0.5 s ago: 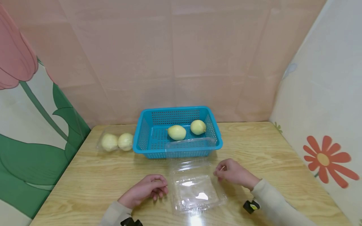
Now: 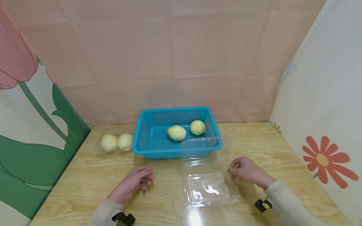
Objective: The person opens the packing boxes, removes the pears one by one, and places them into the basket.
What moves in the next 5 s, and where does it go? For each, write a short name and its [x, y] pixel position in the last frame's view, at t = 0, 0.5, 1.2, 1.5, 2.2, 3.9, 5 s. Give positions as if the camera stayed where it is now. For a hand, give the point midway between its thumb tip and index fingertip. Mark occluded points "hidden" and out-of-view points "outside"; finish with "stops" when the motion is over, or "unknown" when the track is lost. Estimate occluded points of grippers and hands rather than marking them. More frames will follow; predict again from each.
clear plastic clamshell box: [208, 174] [227, 170] [241, 165] [246, 164] hidden [246, 144] [244, 143]
clear plastic clamshell box: [116, 142] [116, 142] [116, 142] [116, 142] [116, 142] [112, 148] [110, 159]
pale yellow pear: [125, 143] [125, 143] [125, 143] [125, 143] [125, 143] [121, 148] [120, 160]
pale yellow pear: [109, 143] [109, 143] [109, 143] [109, 143] [109, 143] [104, 150] [101, 163]
left hand: [160, 172] [142, 165] [118, 154] [112, 153] [104, 150] [95, 153] [96, 165]
right hand: [235, 171] [252, 166] [265, 162] [269, 160] unknown

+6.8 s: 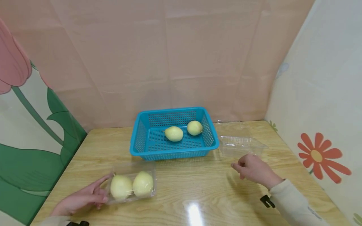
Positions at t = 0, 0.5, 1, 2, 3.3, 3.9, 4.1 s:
clear plastic clamshell box: [132, 184] [152, 181] [167, 179] [185, 177] [189, 175] stops
pale yellow pear: [143, 185] [163, 182] [177, 180] [196, 174] [199, 176] stops
pale yellow pear: [121, 187] [141, 185] [156, 182] [175, 178] [177, 175] stops
left hand: [116, 185] [135, 184] [151, 181] [171, 180] [173, 185] [173, 189] [173, 188]
right hand: [243, 171] [239, 172] [229, 175] [191, 192] [174, 190] stops

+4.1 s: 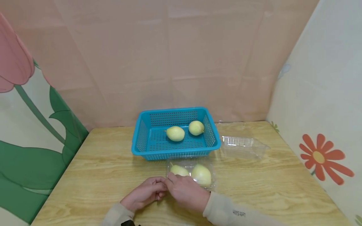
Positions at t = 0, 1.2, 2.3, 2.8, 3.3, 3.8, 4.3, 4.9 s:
clear plastic clamshell box: [191, 175] [190, 177] [186, 175] [184, 175] [184, 175] [183, 174] stops
pale yellow pear: [201, 176] [201, 177] [196, 182] [194, 183] [194, 182] [194, 183] [200, 177] [212, 168]
pale yellow pear: [180, 175] hidden [171, 190] stops
left hand: [174, 188] [175, 185] [170, 189] [168, 189] [169, 182] [168, 183] [166, 184] [164, 185]
right hand: [176, 188] [181, 178] [200, 180] [199, 182] [200, 183] [199, 183] [205, 178] [218, 170]

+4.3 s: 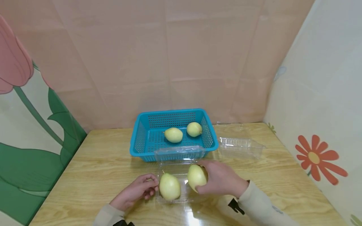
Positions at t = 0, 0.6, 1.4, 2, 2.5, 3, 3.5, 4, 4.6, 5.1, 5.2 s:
pale yellow pear: [197, 178] [210, 168] [207, 141] [200, 134] [195, 136] [193, 137] [195, 141] [195, 144] stops
right hand: [203, 178] [215, 170] [214, 142] [206, 133] [201, 135] [199, 137] [199, 139] [200, 138] [200, 134] [202, 137] [204, 138]

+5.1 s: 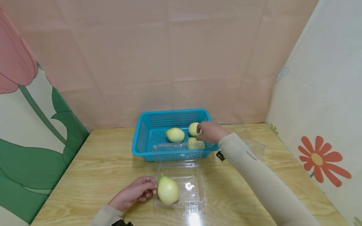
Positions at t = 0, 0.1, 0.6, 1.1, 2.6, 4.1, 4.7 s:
pale yellow pear: [168, 191] [168, 191] [168, 191] [168, 191] [168, 191] [173, 191] [177, 188]
right hand: [204, 137] [206, 138] [219, 154] [213, 180] [174, 193] [181, 193] [185, 189]

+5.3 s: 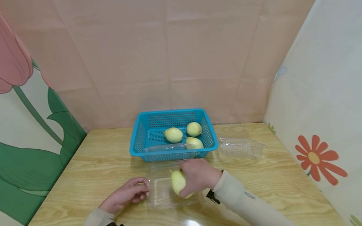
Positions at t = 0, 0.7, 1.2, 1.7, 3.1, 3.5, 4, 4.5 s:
pale yellow pear: [181, 184] [191, 180] [200, 169] [205, 165] [180, 133] [178, 139] [178, 143] [178, 147]
right hand: [189, 185] [198, 181] [208, 170] [213, 166] [186, 133] [183, 136] [182, 140] [184, 140]

